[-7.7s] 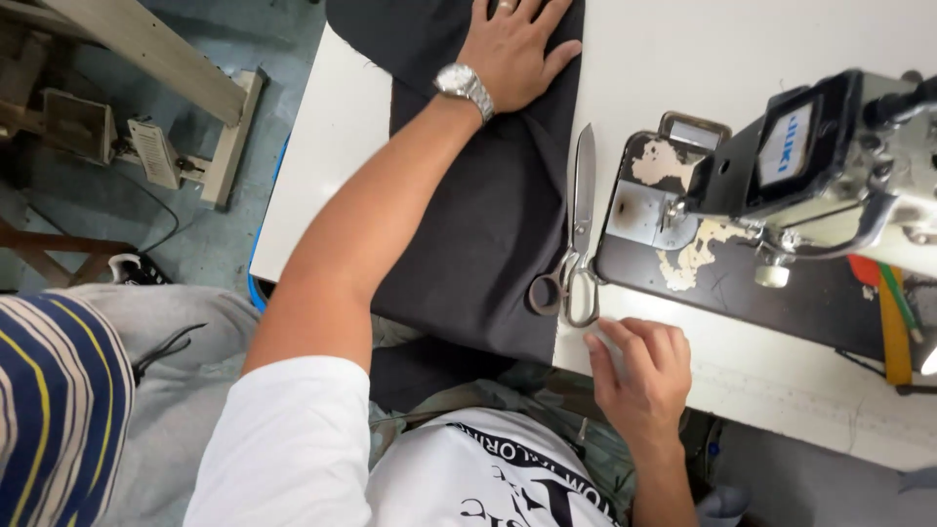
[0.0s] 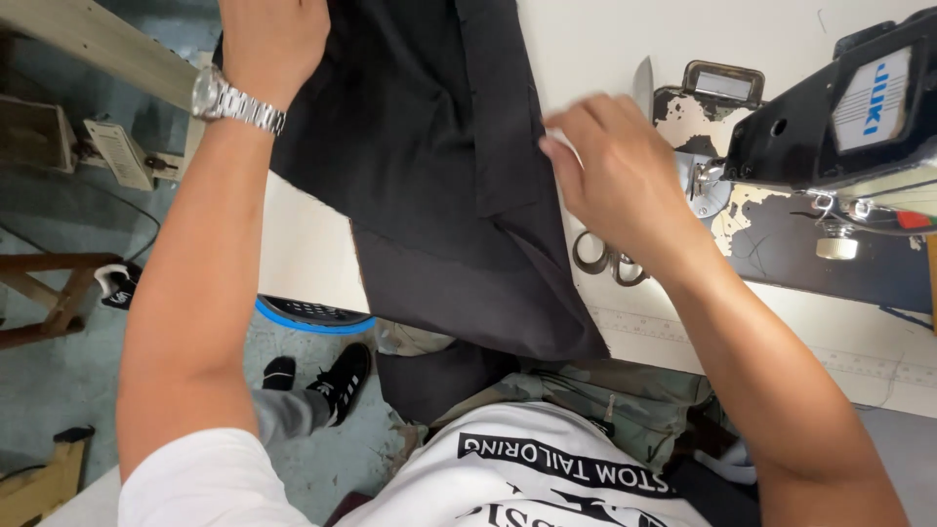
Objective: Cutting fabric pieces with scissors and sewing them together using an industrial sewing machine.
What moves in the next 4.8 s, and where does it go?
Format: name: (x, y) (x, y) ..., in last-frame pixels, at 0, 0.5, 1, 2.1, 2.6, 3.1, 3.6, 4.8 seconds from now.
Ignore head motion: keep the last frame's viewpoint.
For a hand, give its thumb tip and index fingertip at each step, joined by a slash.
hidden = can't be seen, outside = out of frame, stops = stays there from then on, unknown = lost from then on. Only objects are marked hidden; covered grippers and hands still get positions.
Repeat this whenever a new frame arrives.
dark gray fabric garment panel: (432, 176) (204, 333) (369, 205) (470, 178) (485, 238) (583, 257) (610, 219) (591, 253)
metal tailor's scissors: (612, 246) (612, 246) (612, 246) hidden (893, 266) stops
right hand: (553, 139)/(554, 121) (302, 278)/(292, 226) (642, 212)/(662, 220) unknown

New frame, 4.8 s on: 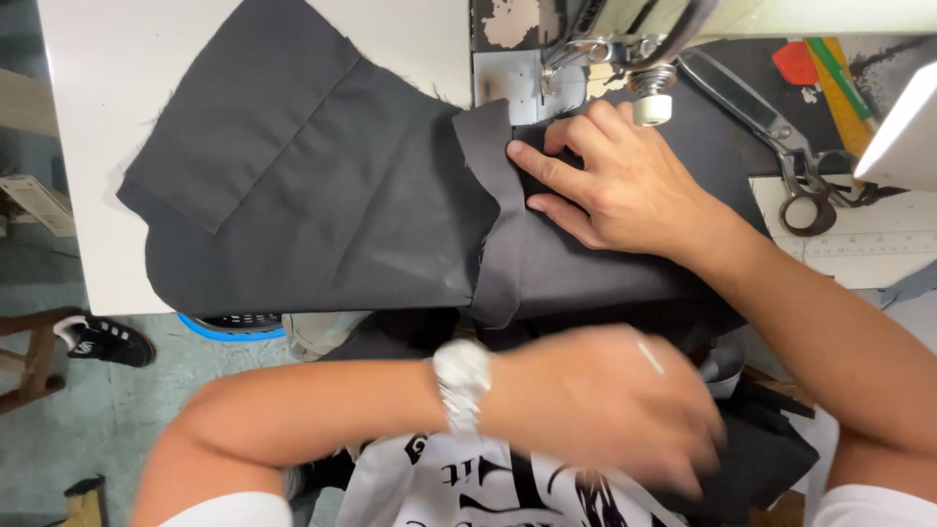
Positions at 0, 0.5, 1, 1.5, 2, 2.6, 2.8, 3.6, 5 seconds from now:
dark gray fabric garment panel: (447, 212) (416, 173) (408, 162) (452, 204) (415, 163) (409, 174) (405, 167) (401, 175) (398, 163)
left hand: (693, 468)/(696, 462) (542, 262)/(538, 171) (535, 273)/(535, 176) (429, 236)/(389, 137) (560, 237)/(542, 174) (549, 241)/(538, 156) (550, 237)/(542, 146) (551, 225)/(546, 127) (553, 221)/(555, 109)
right hand: (532, 194)/(514, 145) (564, 157)/(579, 123) (562, 172)/(540, 141) (559, 190)/(530, 156) (562, 198)/(543, 145) (552, 187)/(542, 121) (556, 182)/(549, 114) (607, 96)/(616, 81) (576, 165)/(580, 102)

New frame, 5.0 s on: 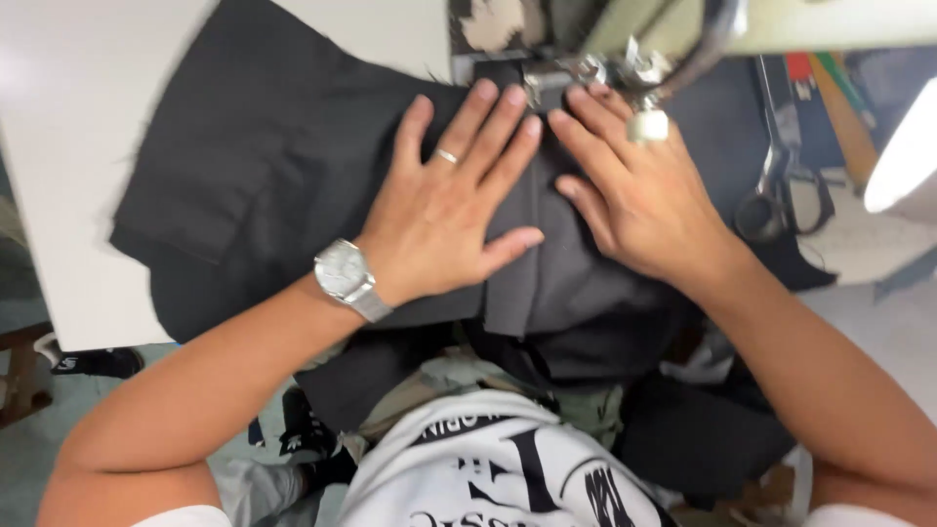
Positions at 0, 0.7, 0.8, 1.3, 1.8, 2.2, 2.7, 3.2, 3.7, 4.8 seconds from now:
dark gray fabric garment panel: (381, 183) (495, 218) (481, 267) (507, 228) (522, 188) (527, 196) (504, 215) (498, 261) (499, 227) (496, 217)
metal tailor's scissors: (775, 158) (775, 158) (775, 158) (775, 158) (802, 98) (829, 90) (822, 162) stops
left hand: (545, 235)/(543, 122) (475, 218)/(474, 132) (522, 235)/(535, 153) (518, 258)/(545, 157) (516, 225)/(543, 127) (512, 222)/(538, 136) (496, 232)/(524, 177) (530, 220)/(528, 146) (505, 243)/(522, 175) (528, 228)/(534, 151)
right hand: (568, 180)/(570, 115) (558, 224)/(532, 175) (561, 223)/(533, 180) (562, 238)/(559, 130) (794, 109)/(818, 61) (813, 122)/(817, 127) (572, 205)/(571, 145) (550, 224)/(531, 180) (571, 212)/(540, 159) (561, 226)/(535, 183)

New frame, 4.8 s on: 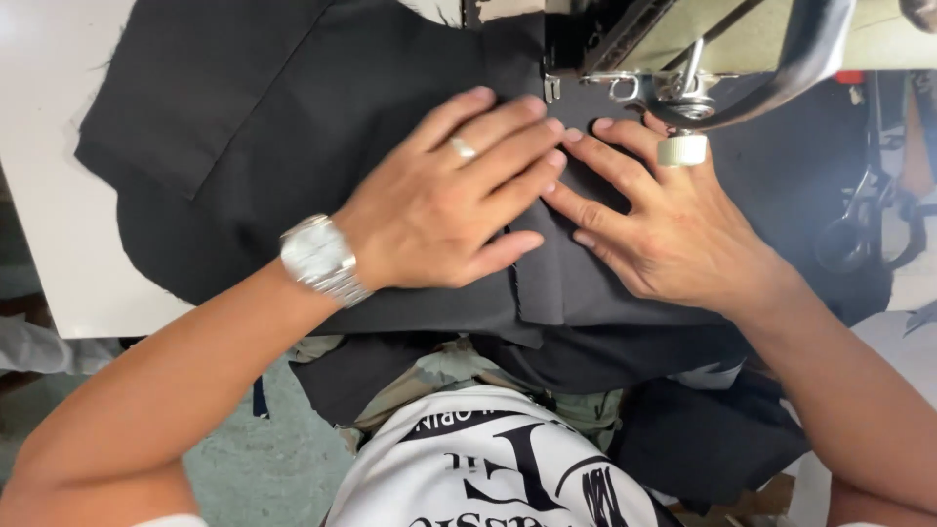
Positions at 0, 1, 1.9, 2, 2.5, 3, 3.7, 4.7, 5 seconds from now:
dark gray fabric garment panel: (505, 220) (511, 212) (438, 85) (444, 85) (471, 94) (480, 70) (451, 69) (485, 44) (474, 62)
left hand: (539, 234)/(550, 151) (506, 273)/(560, 154) (543, 230)/(538, 152) (558, 235)/(559, 164) (526, 295)/(558, 185) (530, 254)/(550, 155) (552, 237)/(550, 157) (531, 255)/(555, 150) (498, 251)/(513, 169)
right hand: (575, 230)/(549, 185) (609, 215)/(585, 124) (576, 234)/(549, 190) (577, 233)/(555, 200) (587, 242)/(583, 130) (597, 199)/(579, 115) (575, 236)/(548, 190) (609, 195)/(601, 117) (575, 221)/(550, 153)

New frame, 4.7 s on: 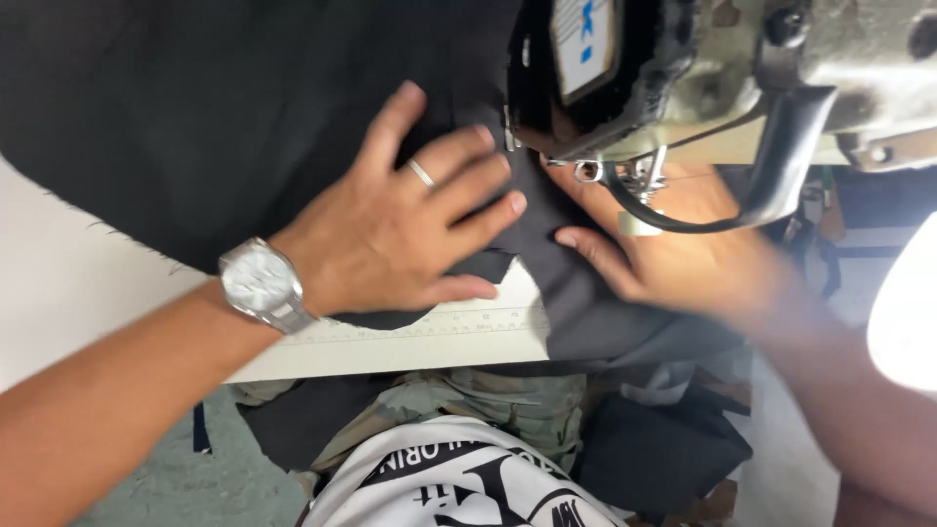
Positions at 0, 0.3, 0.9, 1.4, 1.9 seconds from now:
dark gray fabric garment panel: (447, 88) (436, 107) (438, 100) (446, 98) (432, 90)
left hand: (496, 296)/(518, 194) (463, 294)/(477, 212) (514, 292)/(515, 212) (493, 316)/(515, 206) (491, 285)/(502, 199)
right hand: (570, 237)/(562, 161) (538, 261)/(513, 196) (562, 244)/(543, 198) (566, 256)/(549, 175) (546, 238)/(524, 176)

